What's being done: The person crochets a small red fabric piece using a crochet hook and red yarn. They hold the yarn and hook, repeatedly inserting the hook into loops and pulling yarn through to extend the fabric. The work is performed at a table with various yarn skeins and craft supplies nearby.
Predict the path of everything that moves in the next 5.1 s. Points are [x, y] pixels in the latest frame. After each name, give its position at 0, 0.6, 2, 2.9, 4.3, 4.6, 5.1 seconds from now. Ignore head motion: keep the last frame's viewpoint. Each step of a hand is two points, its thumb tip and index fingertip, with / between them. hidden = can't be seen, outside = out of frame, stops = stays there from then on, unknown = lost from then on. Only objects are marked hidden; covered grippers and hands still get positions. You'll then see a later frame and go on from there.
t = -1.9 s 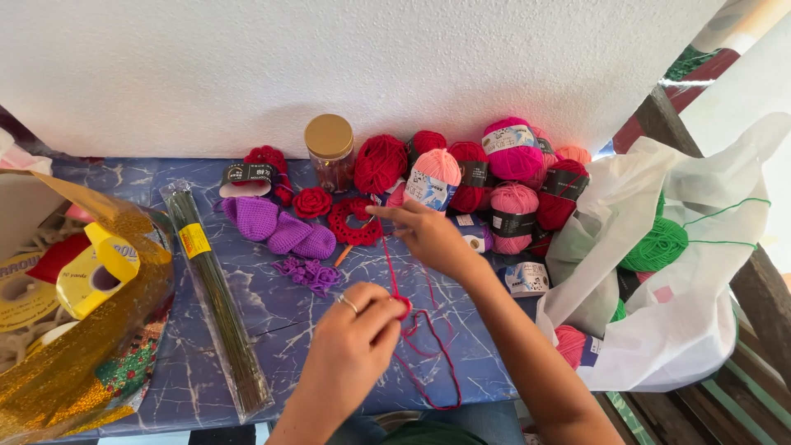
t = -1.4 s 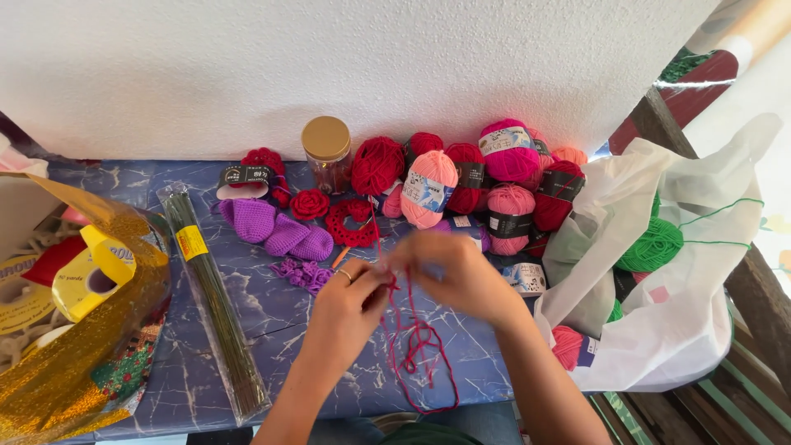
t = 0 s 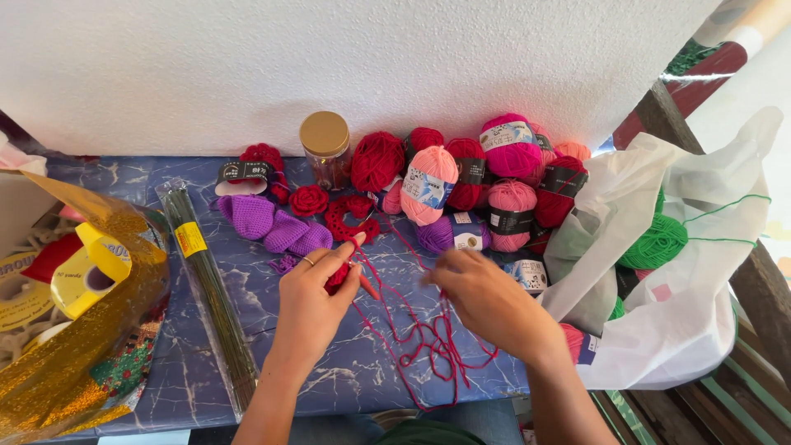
red crocheted fabric piece: [339, 277] [354, 276] [376, 284] [370, 269] [374, 272] [381, 263] [384, 264]
crochet hook with orange-red handle: [368, 287] [396, 286] [431, 266] [428, 266] [438, 259] [431, 259] [439, 259]
left hand: [356, 269]/[358, 246] [377, 271]/[374, 236] [394, 262]/[394, 218] [388, 263]/[364, 192] [389, 245]/[383, 210] [398, 257]/[384, 213] [398, 260]/[388, 221]
right hand: [449, 291]/[427, 288] [398, 270]/[388, 242] [427, 273]/[406, 235] [419, 269]/[397, 245] [432, 266]/[420, 234] [426, 262]/[411, 244] [438, 264]/[424, 243]

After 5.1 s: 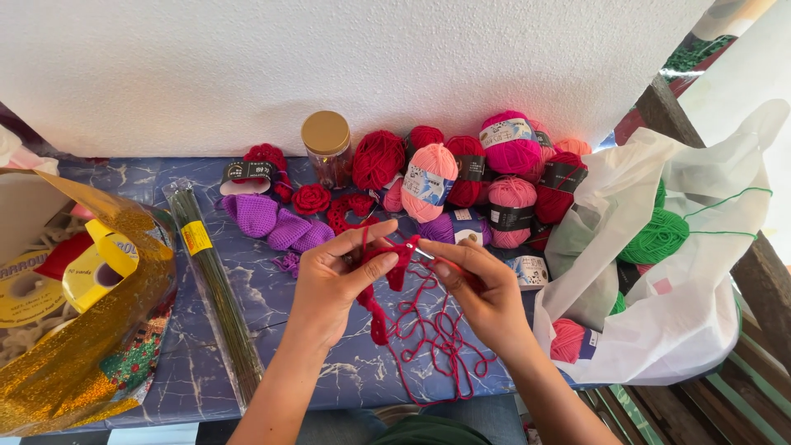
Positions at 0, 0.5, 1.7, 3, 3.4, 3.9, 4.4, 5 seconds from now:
red crocheted fabric piece: [386, 266] [411, 268] [389, 272] [408, 266] [405, 266] [388, 274] [408, 266] [403, 267]
left hand: [400, 262]/[389, 223] [410, 256]/[397, 220] [408, 261]/[401, 209] [400, 251]/[397, 220] [417, 259]/[400, 211] [417, 266]/[428, 246] [400, 255]/[388, 213] [402, 250]/[394, 214]
right hand: [439, 265]/[425, 245] [437, 263]/[421, 234] [430, 261]/[413, 246] [446, 256]/[425, 239] [448, 259]/[422, 244] [433, 266]/[424, 226] [450, 252]/[435, 239] [445, 255]/[428, 238]

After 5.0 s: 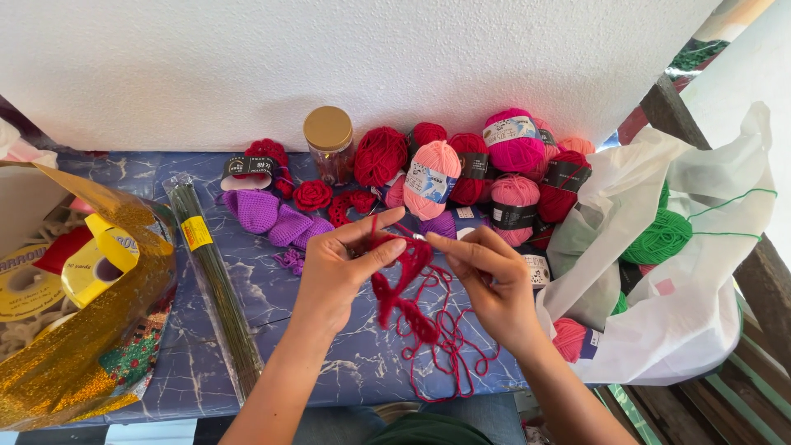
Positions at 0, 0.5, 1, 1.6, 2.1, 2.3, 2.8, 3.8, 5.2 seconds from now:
crochet hook with orange-red handle: [442, 248] [433, 249] [439, 254] [438, 244] [442, 253] [439, 257] [437, 249] [440, 252] [433, 235]
left hand: [403, 248]/[395, 212] [421, 249]/[423, 231] [408, 248]/[400, 215] [409, 251]/[390, 201] [406, 249]/[392, 204] [412, 261]/[397, 205] [401, 254]/[382, 201] [415, 253]/[404, 211] [397, 245]/[388, 206]
right hand: [446, 254]/[430, 237] [430, 256]/[439, 223] [442, 256]/[420, 230] [434, 248]/[441, 226] [445, 258]/[422, 232] [442, 259]/[428, 222] [443, 255]/[433, 232] [457, 257]/[431, 249] [449, 243]/[430, 226]

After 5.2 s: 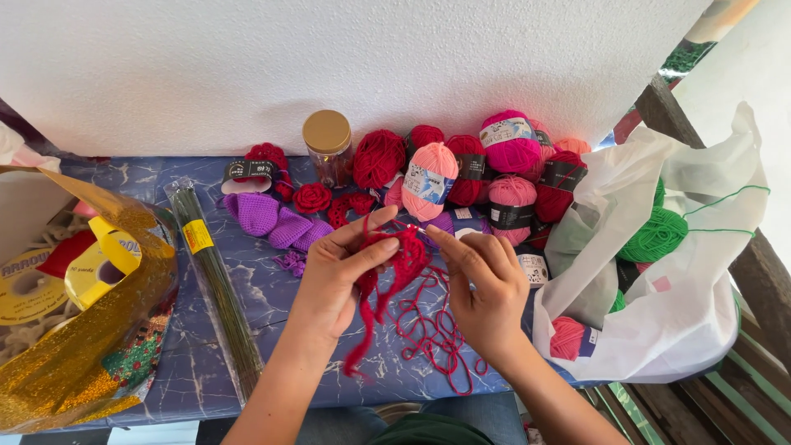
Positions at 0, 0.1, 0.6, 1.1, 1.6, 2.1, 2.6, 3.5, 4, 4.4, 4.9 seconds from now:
red crocheted fabric piece: [398, 261] [395, 265] [378, 260] [388, 262] [404, 264] [399, 260] [390, 263] [387, 265] [397, 271] [383, 279] [392, 270]
crochet hook with orange-red handle: [435, 239] [437, 246] [428, 253] [436, 246] [438, 244] [429, 252] [441, 255] [437, 247] [446, 252] [434, 262] [443, 256]
left hand: [399, 248]/[390, 210] [397, 247]/[391, 215] [408, 253]/[413, 226] [395, 250]/[384, 214] [403, 252]/[394, 216] [424, 251]/[424, 223] [410, 249]/[405, 218] [392, 245]/[384, 216] [406, 256]/[391, 205] [414, 263]/[426, 245] [409, 258]/[403, 228]
right hand: [450, 246]/[431, 230] [449, 250]/[430, 236] [429, 252]/[413, 235] [444, 255]/[431, 238] [447, 255]/[431, 238] [430, 254]/[433, 240] [439, 261]/[412, 240] [444, 253]/[428, 237] [435, 252]/[434, 221] [442, 266]/[428, 235] [456, 259]/[430, 255]

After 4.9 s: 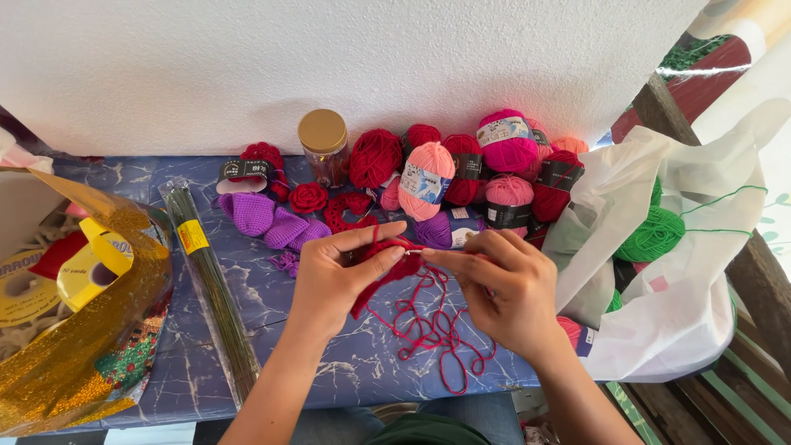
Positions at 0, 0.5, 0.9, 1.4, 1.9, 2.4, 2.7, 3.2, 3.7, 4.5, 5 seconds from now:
red crocheted fabric piece: [389, 268] [395, 268] [388, 265] [396, 268] [383, 269] [392, 268] [386, 269] [405, 265] [405, 265] [412, 278] [399, 278]
left hand: [407, 257]/[400, 227] [415, 249]/[418, 218] [409, 251]/[400, 213] [410, 252]/[399, 209] [403, 255]/[395, 220] [405, 261]/[394, 218] [403, 259]/[393, 221] [419, 273]/[405, 221] [425, 274]/[411, 222] [418, 272]/[409, 205] [409, 254]/[409, 212]
right hand: [454, 258]/[427, 253] [427, 256]/[437, 219] [436, 258]/[404, 237] [432, 254]/[441, 234] [441, 257]/[424, 224] [431, 256]/[444, 212] [446, 251]/[432, 237] [447, 252]/[427, 243] [447, 254]/[427, 244] [444, 258]/[422, 246] [458, 257]/[438, 260]

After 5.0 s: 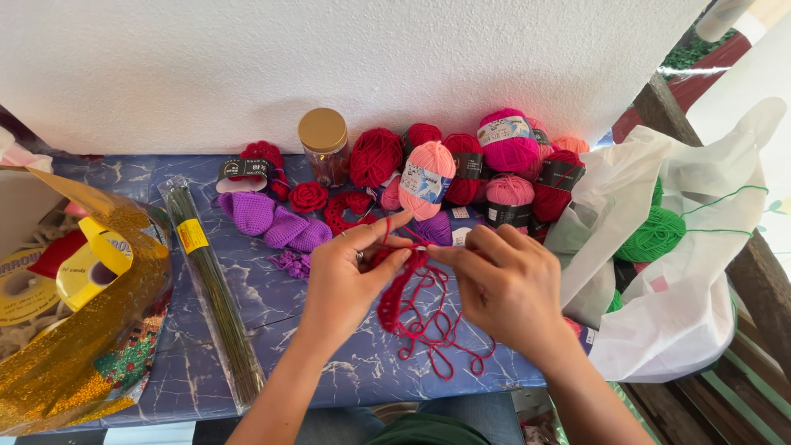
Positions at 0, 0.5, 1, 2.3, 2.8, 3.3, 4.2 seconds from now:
red crocheted fabric piece: [398, 277] [414, 263] [399, 267] [412, 287] [419, 255] [389, 274] [390, 276]
crochet hook with orange-red handle: [439, 251] [437, 246] [437, 251] [431, 258] [433, 249] [455, 248] [436, 254]
left hand: [408, 254]/[409, 211] [408, 240]/[415, 211] [409, 247]/[401, 203] [415, 266]/[417, 218] [416, 257]/[428, 237] [410, 250]/[402, 218] [417, 254]/[419, 206]
right hand: [457, 256]/[438, 260] [432, 248]/[428, 207] [445, 256]/[416, 235] [437, 268]/[416, 252] [436, 263]/[416, 247] [462, 253]/[431, 247] [424, 259]/[426, 211]

